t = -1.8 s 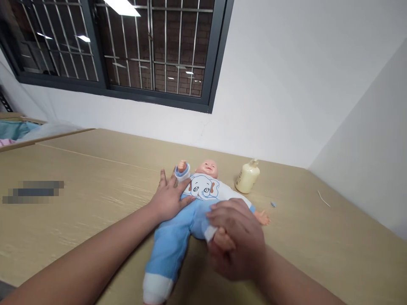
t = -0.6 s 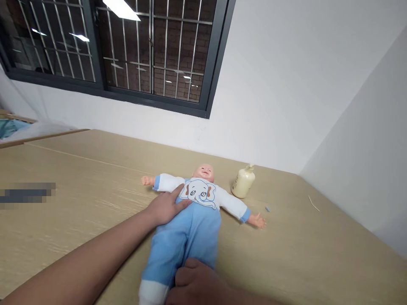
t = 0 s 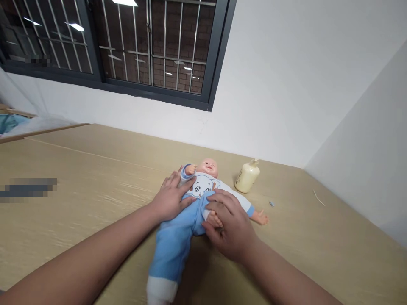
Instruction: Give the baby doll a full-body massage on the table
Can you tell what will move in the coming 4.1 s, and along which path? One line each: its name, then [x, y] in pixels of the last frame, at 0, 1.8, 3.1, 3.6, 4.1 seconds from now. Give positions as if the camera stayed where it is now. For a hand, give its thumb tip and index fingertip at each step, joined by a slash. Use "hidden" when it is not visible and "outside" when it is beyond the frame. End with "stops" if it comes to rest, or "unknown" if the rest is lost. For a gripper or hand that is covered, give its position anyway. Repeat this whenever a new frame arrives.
baby doll in blue overalls: [198, 205] [197, 204] [179, 215] [192, 201] [196, 198]
left hand: [195, 199]/[195, 180] [193, 195]/[185, 181] unknown
right hand: [207, 224]/[205, 211] [200, 241]/[204, 239] [103, 219]/[98, 218] [185, 208]/[177, 196] [217, 196]/[221, 188]

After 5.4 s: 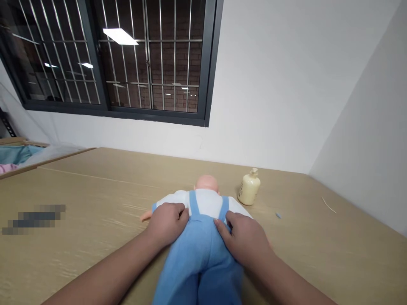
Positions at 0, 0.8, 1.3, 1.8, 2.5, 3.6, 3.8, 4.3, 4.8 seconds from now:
baby doll in blue overalls: [203, 225] [206, 230] [206, 232] [207, 228] [208, 230] [209, 232] [208, 233] [208, 233] [209, 230]
left hand: [185, 211]/[180, 222] [201, 226]/[197, 239] [203, 228]/[207, 225] [203, 225]/[209, 216] [204, 227]/[208, 210] [211, 225]/[209, 210] [209, 227]/[206, 204] [208, 225]/[205, 203] [195, 212]/[188, 223]
right hand: [218, 221]/[230, 233] [213, 225]/[216, 237] [210, 228]/[210, 227] [215, 229]/[209, 213] [214, 232]/[208, 210] [213, 224]/[211, 210] [213, 227]/[213, 206] [212, 225]/[214, 205] [223, 218]/[226, 216]

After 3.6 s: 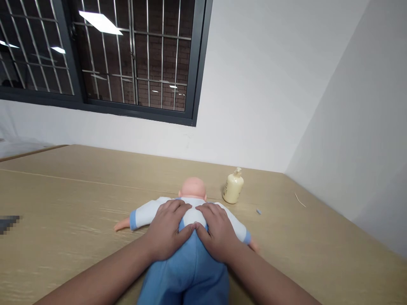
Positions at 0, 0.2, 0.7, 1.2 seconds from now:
left hand: [195, 225]/[194, 210] [193, 228]/[191, 204] [193, 225]/[189, 203] [179, 212]/[171, 225]
right hand: [197, 224]/[196, 210] [197, 226]/[198, 205] [196, 225]/[199, 204] [207, 217]/[211, 215]

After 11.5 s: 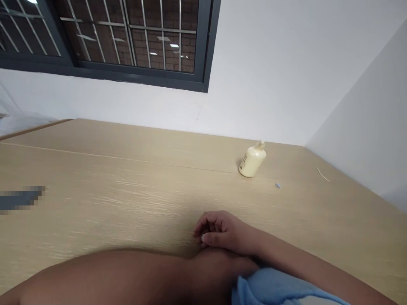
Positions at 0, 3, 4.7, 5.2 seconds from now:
baby doll in blue overalls: [286, 291] outside [237, 239] [214, 203]
left hand: outside outside [233, 221]/[233, 207] [212, 190]/[211, 182]

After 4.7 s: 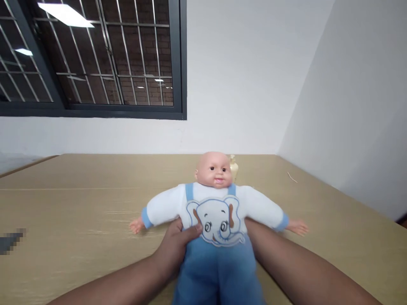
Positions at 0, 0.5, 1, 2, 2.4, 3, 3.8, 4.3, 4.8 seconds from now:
baby doll in blue overalls: [218, 247] [199, 218] [197, 214] [197, 215] [195, 226] [194, 227] [195, 233] [194, 232] [191, 233]
left hand: [205, 227]/[208, 216] [190, 204]/[191, 198] [189, 200]/[187, 199] [184, 203]/[177, 201] [184, 201]/[175, 215] [181, 163]/[184, 169] [191, 180]/[189, 177] [193, 178]/[190, 176] [191, 177]/[188, 179]

